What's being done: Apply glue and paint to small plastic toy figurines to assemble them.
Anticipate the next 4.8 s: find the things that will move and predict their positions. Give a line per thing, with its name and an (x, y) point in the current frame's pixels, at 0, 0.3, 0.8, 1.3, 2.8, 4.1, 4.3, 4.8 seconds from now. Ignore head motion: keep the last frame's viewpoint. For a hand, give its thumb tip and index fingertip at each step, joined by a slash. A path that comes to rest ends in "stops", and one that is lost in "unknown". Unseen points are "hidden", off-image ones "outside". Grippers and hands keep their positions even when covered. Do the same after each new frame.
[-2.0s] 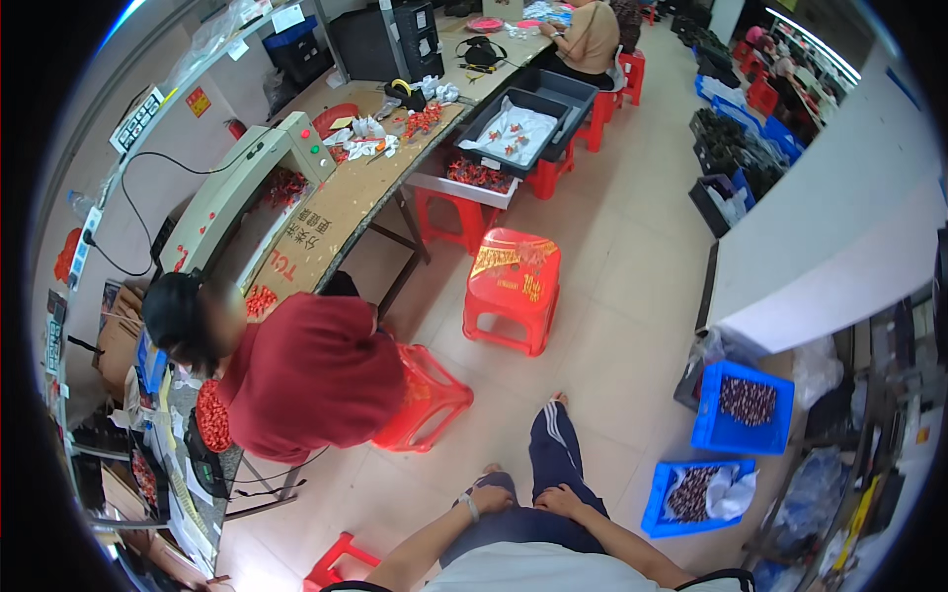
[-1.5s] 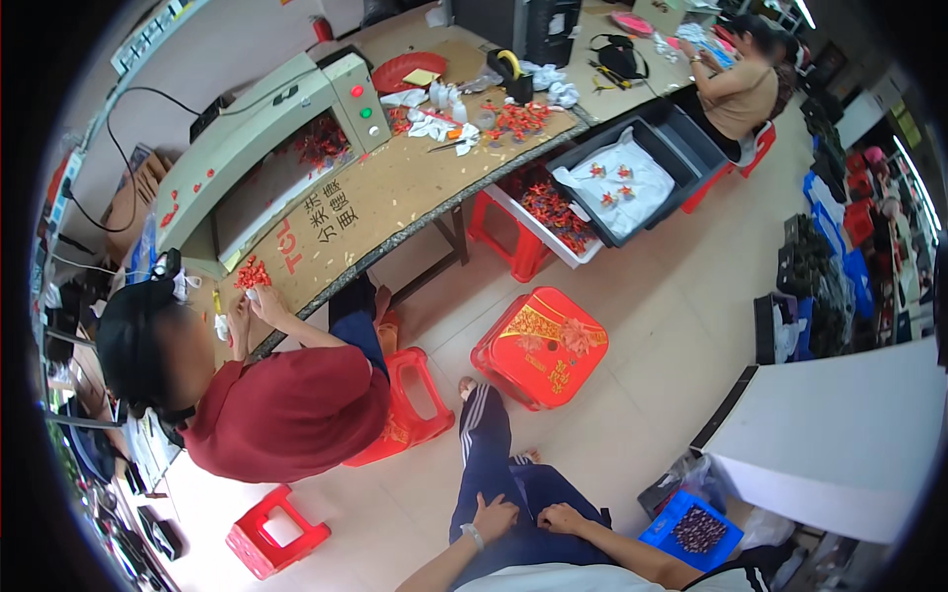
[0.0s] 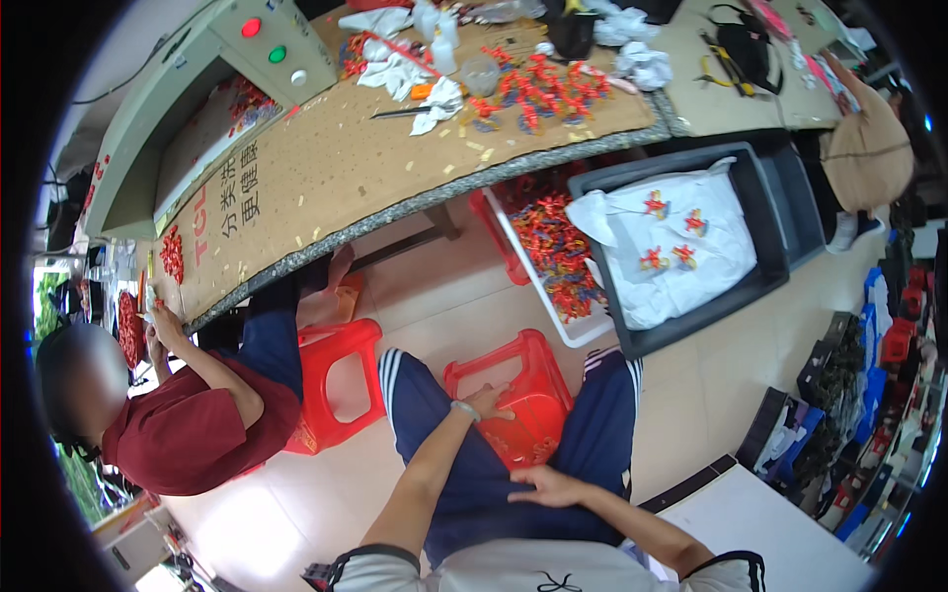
red plastic stool with gold print: (515, 397) (527, 371) (528, 371) (524, 388) (532, 375) stops
black tray lined with white paper: (678, 246) (678, 246) (678, 246) (678, 246) (683, 244) (282, 297) (302, 280) (318, 206)
red-handled paintbrush: (403, 53) (403, 53) (403, 53) (403, 53) (403, 53) (403, 53) (452, 59) (621, 110)
left hand: (513, 418)/(510, 384) (517, 377)/(517, 380) (523, 393)/(511, 386) (527, 398)/(512, 377) (632, 283)/(588, 240) (280, 480)/(239, 435) (282, 464)/(238, 429) (244, 411)/(222, 375)
right hand: (507, 501)/(516, 492) (506, 444)/(511, 439) (509, 446)/(510, 442) (515, 444)/(516, 445) (727, 297)/(721, 290) (444, 149)/(468, 186) (412, 57)/(414, 57) (390, 38)/(392, 42)

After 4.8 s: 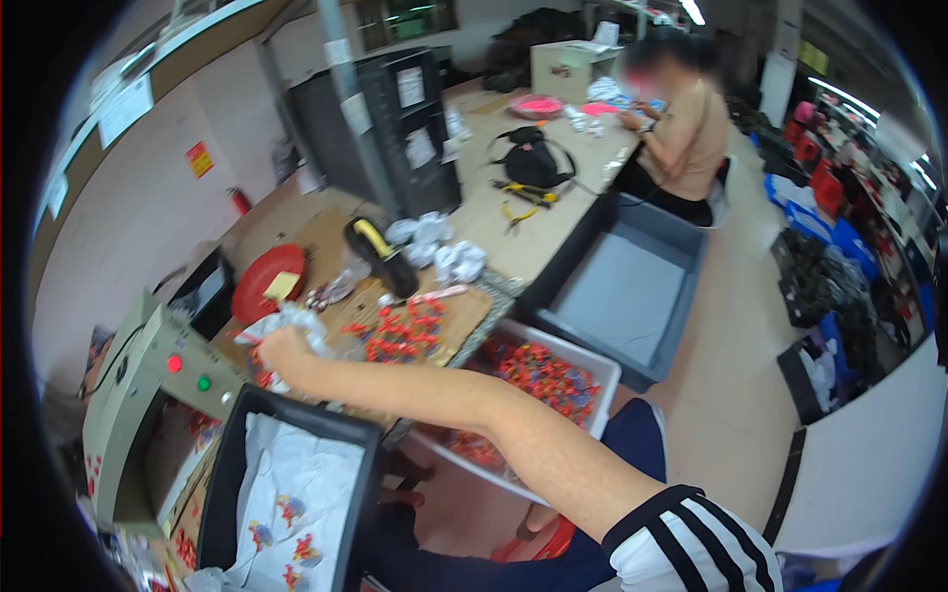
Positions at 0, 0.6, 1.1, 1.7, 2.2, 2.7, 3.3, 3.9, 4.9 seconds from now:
black tray lined with white paper: (292, 503) (271, 474) (275, 489) stops
red-handled paintbrush: (437, 334) (628, 283) (626, 440) (610, 422) (602, 451) (588, 515) (582, 464) (595, 473) (597, 485)
white bin of red figurines: (530, 392) (530, 392) (530, 392) (520, 415) (511, 433) (500, 462) stops
red plastic stool: (442, 475) (442, 475) (447, 459) (450, 447) (461, 474) hidden hidden hidden hidden
left hand: outside outside (492, 514)/(480, 518) (472, 467)/(483, 456) (474, 461)/(474, 457) (464, 504)/(463, 506) (511, 542)/(503, 526) (507, 521)/(508, 506) (517, 530)/(520, 519)
right hand: (274, 356)/(277, 359) (578, 284)/(571, 286) (613, 420)/(611, 411) (598, 424)/(613, 413) (587, 458)/(602, 442) (577, 512)/(588, 500) (555, 475)/(562, 470) (560, 469)/(545, 454) (532, 513)/(532, 510)

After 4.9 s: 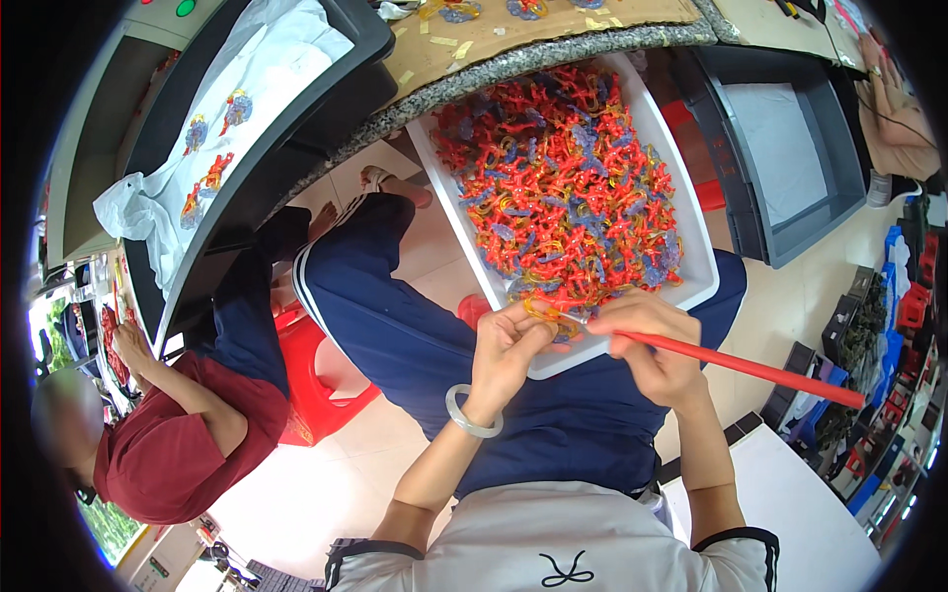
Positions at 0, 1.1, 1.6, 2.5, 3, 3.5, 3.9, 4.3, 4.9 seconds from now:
red-handled paintbrush: (704, 354) outside outside (673, 339) (645, 343) (653, 337) (648, 334) (635, 336) (666, 324)
small red and yellow toy figurine: (548, 315) (503, 282) (512, 270) (555, 290) (569, 317) (564, 320) (558, 309) (545, 307) (518, 280)
left hand: (549, 324)/(562, 311) (483, 292)/(511, 257) (543, 316)/(510, 231) (580, 324)/(551, 251) (576, 329)/(563, 283) (568, 331)/(548, 279) (560, 324)/(546, 277) (549, 318)/(539, 275) (529, 298)/(526, 269)
right hand: (608, 330)/(608, 324) outside outside (613, 276)/(618, 265) (579, 294)/(619, 291) (576, 296)/(622, 295) (573, 295)/(619, 296) (570, 291)/(613, 297) (620, 267)/(635, 289)

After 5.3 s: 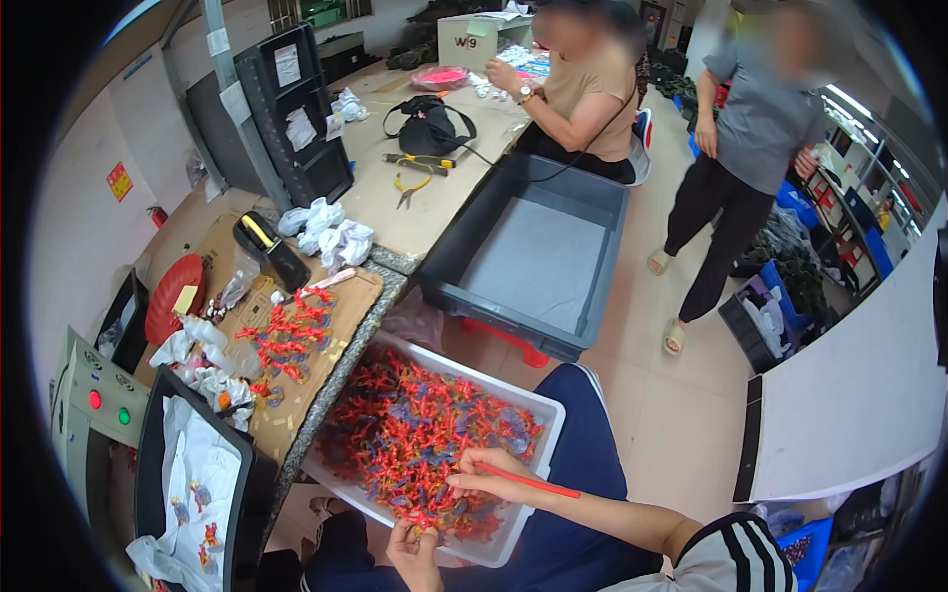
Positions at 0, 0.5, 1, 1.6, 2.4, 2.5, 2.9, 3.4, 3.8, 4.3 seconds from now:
red-handled paintbrush: (518, 478) (511, 483) (512, 486) (522, 476) (495, 458) (494, 459) (487, 460) (508, 466) (503, 485) (500, 486)
right hand: (450, 478)/(476, 479) (442, 484)/(468, 484) (444, 487)/(468, 486) (455, 482)/(466, 482) (441, 465)/(455, 465) (441, 465)/(456, 466) (435, 467)/(450, 467) (438, 477)/(450, 478) (435, 488)/(458, 486) (434, 488)/(458, 486)

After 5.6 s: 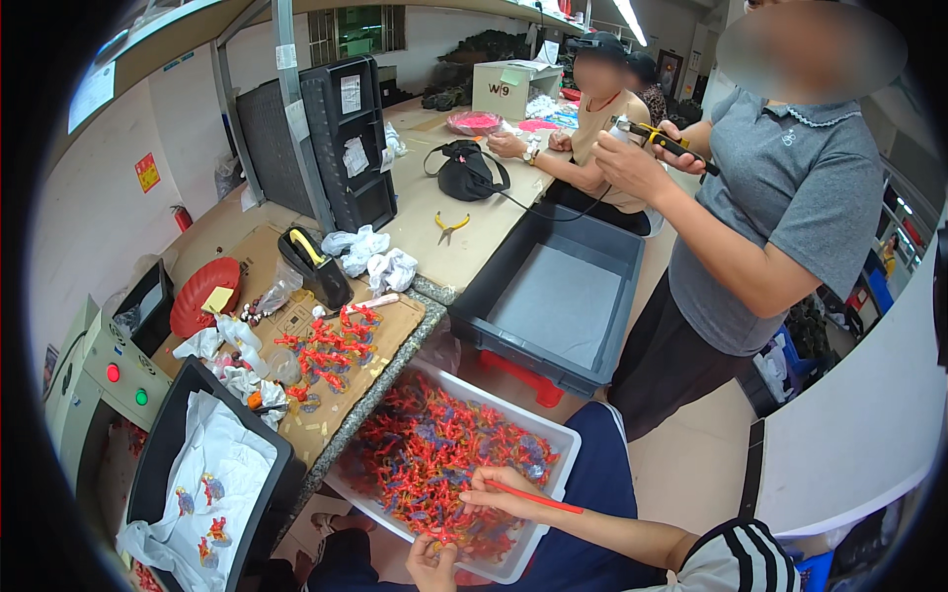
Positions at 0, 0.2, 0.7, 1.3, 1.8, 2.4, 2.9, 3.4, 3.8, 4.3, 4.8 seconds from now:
red-handled paintbrush: (524, 496) (526, 496) (528, 496) (553, 489) (484, 515) (537, 504) (547, 480) (540, 490) (542, 473) (548, 444) (528, 477)
small red and yellow toy figurine: (440, 542) (441, 542) (442, 544) (459, 540) (449, 539) (437, 538) (474, 514) (473, 521) (476, 526) (481, 528) (500, 522)
left hand: (452, 545)/(437, 533) (453, 545)/(436, 532) (454, 545)/(441, 533) (472, 543)/(460, 530) (476, 527)/(459, 510) (437, 543)/(428, 528) (475, 520)/(474, 512) (467, 518)/(468, 512) (472, 524)/(469, 521) (482, 533)/(477, 526) (500, 531)/(496, 522)
right hand: (464, 494)/(487, 494) (465, 494)/(488, 495) (469, 494)/(492, 496) (492, 485)/(516, 487) (478, 530)/(465, 519) (479, 498)/(462, 482) (516, 496)/(504, 489) (492, 512)/(488, 503) (489, 511)/(487, 505) (496, 474)/(494, 479) (489, 507)/(491, 499)

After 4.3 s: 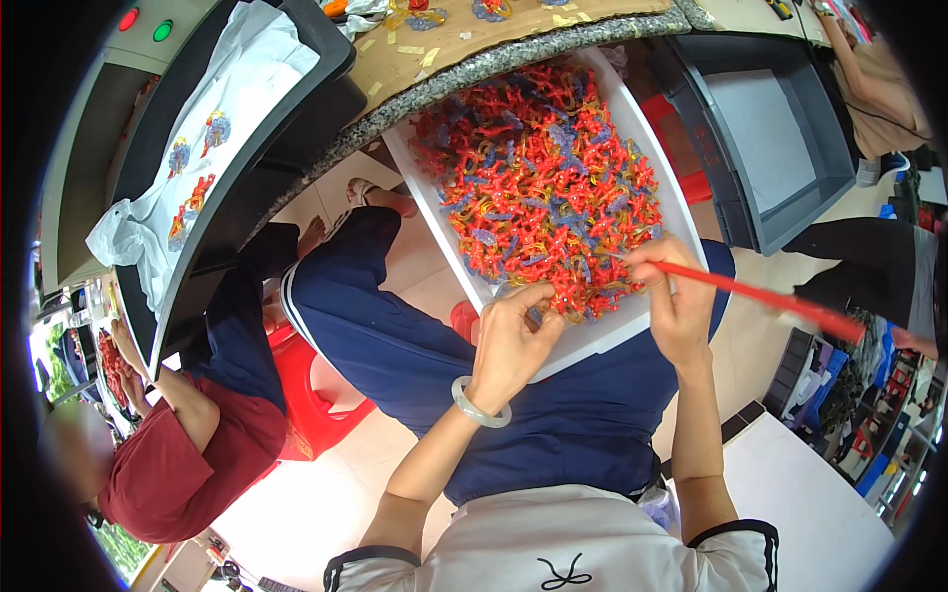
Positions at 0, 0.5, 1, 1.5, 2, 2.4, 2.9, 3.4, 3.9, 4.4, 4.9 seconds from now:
red-handled paintbrush: (733, 287) (664, 295) (697, 320) (634, 343) (635, 345) (632, 343) (631, 342) (622, 339) (616, 336) (600, 346) (618, 349)
small red and yellow toy figurine: (554, 306) (588, 322) (592, 313) (562, 309) (555, 321) (551, 325) (551, 326) (547, 326) (540, 320) (513, 287) (507, 295)
left hand: (552, 315)/(549, 300) (578, 333)/(582, 317) (573, 326)/(582, 304) (576, 325)/(562, 308) (569, 333)/(554, 319) (566, 332)/(552, 319) (571, 332)/(560, 317) (566, 330)/(552, 319) (559, 322)/(545, 311) (526, 297)/(520, 287) (503, 283)/(507, 278)
right hand: (642, 265)/(631, 267) (590, 294)/(600, 285) (592, 286)/(600, 280) (573, 297)/(583, 285) (571, 302)/(578, 293) (569, 302)/(579, 293) (568, 300)/(576, 296) (560, 301)/(568, 294) (555, 297)/(563, 289) (544, 306)/(552, 291) (567, 298)/(577, 286)

